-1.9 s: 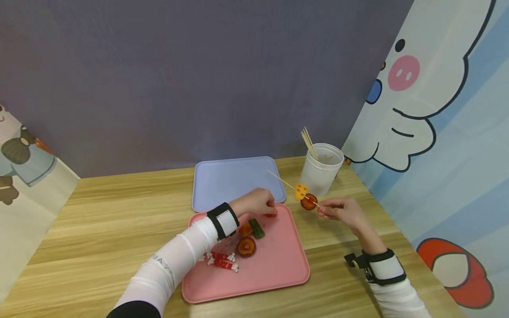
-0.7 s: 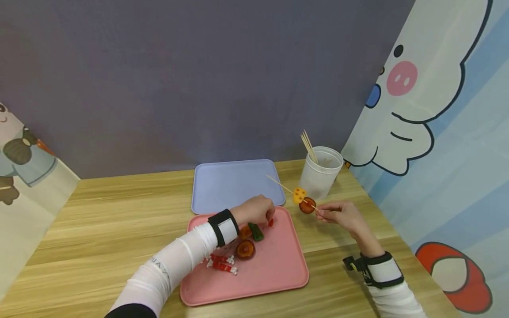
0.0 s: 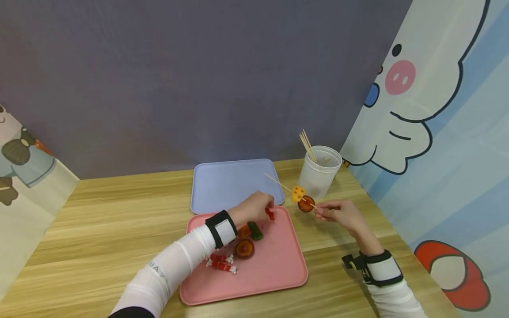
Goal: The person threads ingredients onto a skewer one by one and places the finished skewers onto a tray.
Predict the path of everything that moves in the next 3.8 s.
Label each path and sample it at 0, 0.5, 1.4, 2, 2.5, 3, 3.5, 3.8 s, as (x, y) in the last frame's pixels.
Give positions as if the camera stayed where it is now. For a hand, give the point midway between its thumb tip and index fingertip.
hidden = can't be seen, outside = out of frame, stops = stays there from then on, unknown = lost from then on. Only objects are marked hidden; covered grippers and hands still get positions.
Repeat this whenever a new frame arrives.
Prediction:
wooden skewer: (291, 192) (288, 185) (273, 178) (268, 176) (265, 180) stops
brown toy mushroom: (306, 204) (303, 199) (292, 192) (288, 190) (285, 193) stops
yellow toy lotus root slice: (298, 193) (295, 189) (282, 181) (278, 180) (275, 184) stops
red toy meat cube: (270, 214) (263, 198) (242, 171) (228, 161) stops
left hand: (274, 216) (268, 200) (242, 172) (224, 160) stops
right hand: (322, 209) (318, 204) (306, 197) (303, 196) (300, 199) stops

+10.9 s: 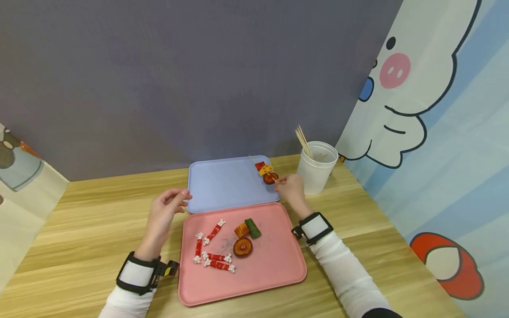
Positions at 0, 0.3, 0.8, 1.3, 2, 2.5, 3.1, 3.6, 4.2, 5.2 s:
wooden skewer: (263, 170) (264, 171) (258, 178) (255, 180) stops
brown toy mushroom: (270, 178) (269, 178) (261, 185) (258, 189) stops
yellow toy lotus root slice: (266, 170) (265, 172) (259, 178) stops
red toy meat cube: (260, 165) (260, 168) (256, 172) stops
left hand: (186, 192) (177, 197) (177, 198) (177, 198) (177, 198) (192, 191) (210, 185) (216, 182) stops
right hand: (280, 185) (278, 184) (269, 193) (264, 197) (263, 197) (279, 179) (332, 159) (329, 155) (331, 154) (357, 148)

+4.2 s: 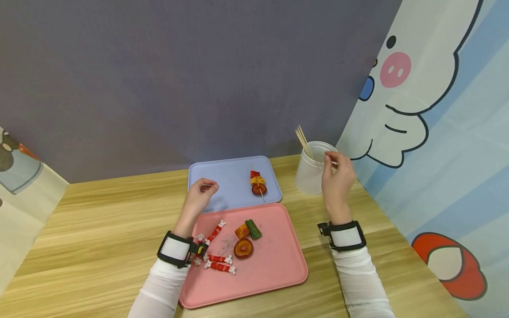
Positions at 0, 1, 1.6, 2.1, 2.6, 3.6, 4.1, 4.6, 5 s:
wooden skewer: (321, 162) (331, 160) (344, 159) (363, 163) (326, 170) (261, 209) (260, 208) (257, 196) (240, 173)
left hand: (217, 185) (217, 184) (222, 182) (230, 179) (241, 177) (267, 197) (269, 205) (261, 193) (251, 182)
right hand: (331, 154) (357, 148) (380, 148) (405, 153) (359, 154) (291, 173) (287, 175) (286, 175) (285, 190)

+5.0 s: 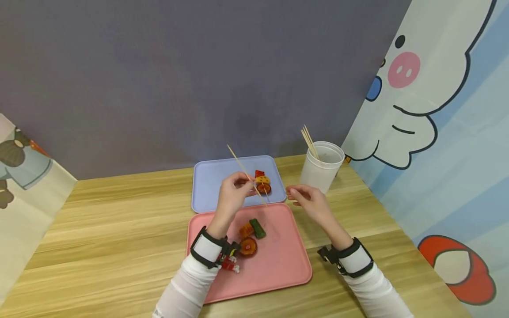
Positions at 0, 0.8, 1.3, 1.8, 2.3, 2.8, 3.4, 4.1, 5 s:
wooden skewer: (245, 172) (249, 179) (256, 179) (270, 186) (282, 186) (282, 186) (283, 185) (275, 178) (268, 175)
brown toy mushroom: (247, 247) (247, 247) (247, 247) (247, 247) (247, 247) (247, 247) (250, 245) (242, 206) (218, 165)
left hand: (256, 181) (253, 177) (259, 194) (255, 233) (250, 252) (249, 251) (249, 249) (244, 209) (220, 165)
right hand: (290, 190) (283, 210) (291, 206) (306, 209) (314, 207) (314, 207) (316, 206) (312, 197) (311, 194)

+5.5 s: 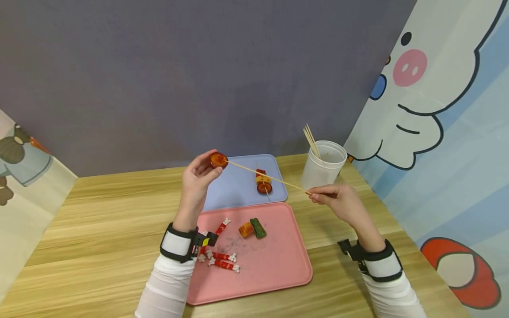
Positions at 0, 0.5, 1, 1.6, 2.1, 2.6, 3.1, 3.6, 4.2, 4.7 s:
wooden skewer: (268, 177) (268, 178) (269, 178) (269, 178) (268, 178) (259, 178) (256, 178) stops
brown toy mushroom: (219, 161) (221, 162) (225, 164) (226, 164) (227, 165) (241, 172) (250, 175) (252, 178) (257, 182) (259, 184)
left hand: (219, 160) (222, 161) (225, 163) (226, 164) (229, 165) (242, 172) (251, 177) (254, 179) (259, 183) (261, 186)
right hand: (314, 196) (314, 196) (313, 197) (313, 196) (310, 196) (304, 200) (301, 202) (300, 202) (298, 204) (297, 205)

